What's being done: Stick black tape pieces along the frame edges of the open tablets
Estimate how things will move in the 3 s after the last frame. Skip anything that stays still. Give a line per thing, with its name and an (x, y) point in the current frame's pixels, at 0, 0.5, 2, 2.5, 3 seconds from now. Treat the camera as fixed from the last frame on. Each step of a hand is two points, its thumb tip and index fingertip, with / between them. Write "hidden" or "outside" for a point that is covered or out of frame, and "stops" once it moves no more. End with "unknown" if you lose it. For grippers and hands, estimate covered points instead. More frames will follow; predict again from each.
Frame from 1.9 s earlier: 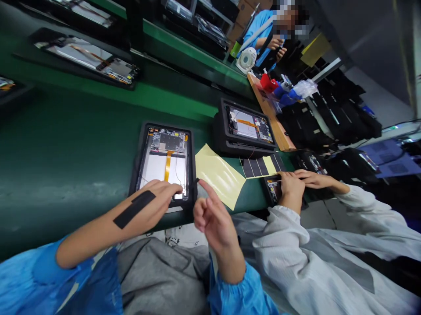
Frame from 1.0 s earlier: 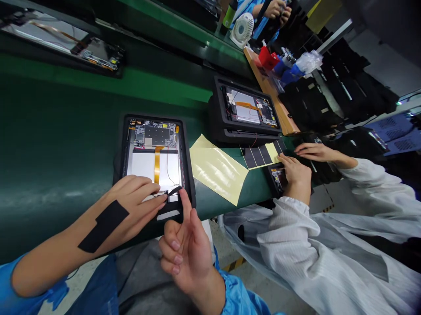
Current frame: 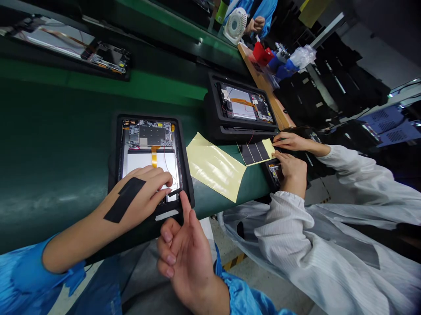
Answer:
left hand: (169, 184)/(166, 190) (170, 184)/(169, 190) (163, 202)/(171, 200) (165, 202)/(169, 202) (171, 213)/(169, 212)

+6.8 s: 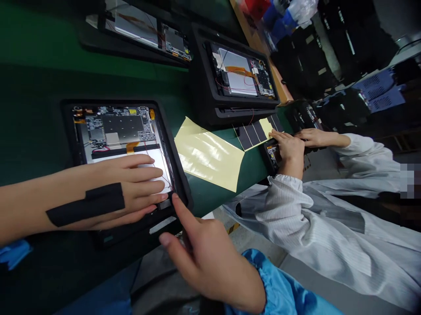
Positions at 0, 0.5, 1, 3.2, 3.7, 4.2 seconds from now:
right hand: (160, 242)/(170, 194) (158, 235)/(170, 191) (161, 231)/(168, 192) unknown

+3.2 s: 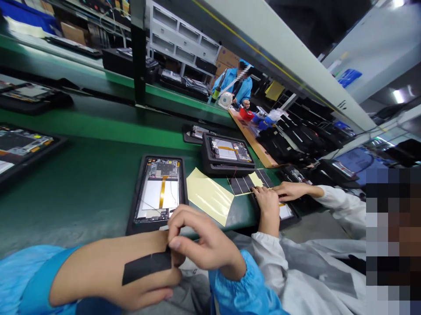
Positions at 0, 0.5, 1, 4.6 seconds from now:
small black tape piece: (168, 249) (184, 200) hidden hidden
left hand: (178, 296)/(169, 281) (179, 195)/(178, 200) (182, 189)/(180, 193) unknown
right hand: (166, 243)/(173, 246) (181, 215)/(186, 194) (180, 216)/(174, 205) (176, 228)/(166, 203)

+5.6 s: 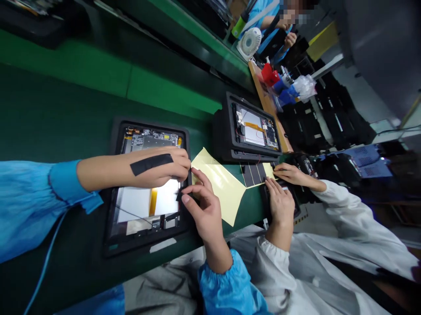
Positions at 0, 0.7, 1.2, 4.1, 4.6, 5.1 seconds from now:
open tablet with orange ribbon cable: hidden hidden hidden (243, 37) (167, 190) (156, 178)
flat black foam pad: hidden hidden hidden (228, 51) (148, 190) (148, 186)
small black tape piece: (180, 192) (184, 180) hidden hidden hidden hidden
left hand: (178, 167)/(178, 186) (179, 166)/(178, 184) (174, 167)/(175, 177) (227, 42)/(224, 28) (107, 207)/(107, 168) (95, 172)/(97, 150)
right hand: (181, 195)/(180, 194) (181, 185)/(181, 184) (161, 206)/(171, 178) (296, 212)/(303, 211) (215, 202)/(202, 176) (184, 171)/(184, 160)

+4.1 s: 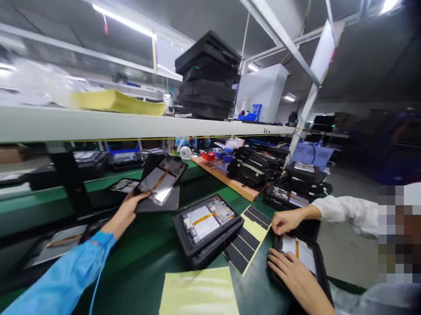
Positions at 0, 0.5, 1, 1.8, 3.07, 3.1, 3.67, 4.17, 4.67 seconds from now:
open tablet with orange ribbon cable: (162, 179) outside outside outside stops
flat black foam pad: (160, 186) outside outside outside stops
left hand: (152, 191)/(149, 186) outside outside outside outside outside outside outside outside
right hand: (283, 267)/(288, 258) outside outside/(147, 313) outside outside outside outside outside outside

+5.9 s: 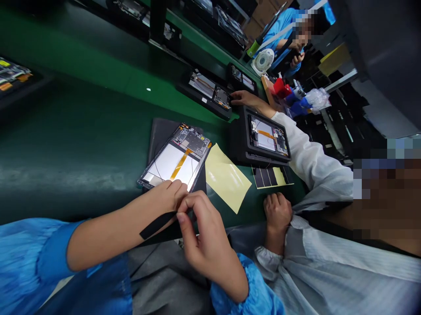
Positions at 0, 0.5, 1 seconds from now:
small black tape piece: (170, 216) (182, 202) (186, 196)
left hand: (180, 200)/(178, 205) (184, 204)/(176, 209) (166, 193)/(179, 195)
right hand: (181, 214)/(178, 220) (195, 203)/(193, 210) (200, 200)/(193, 200)

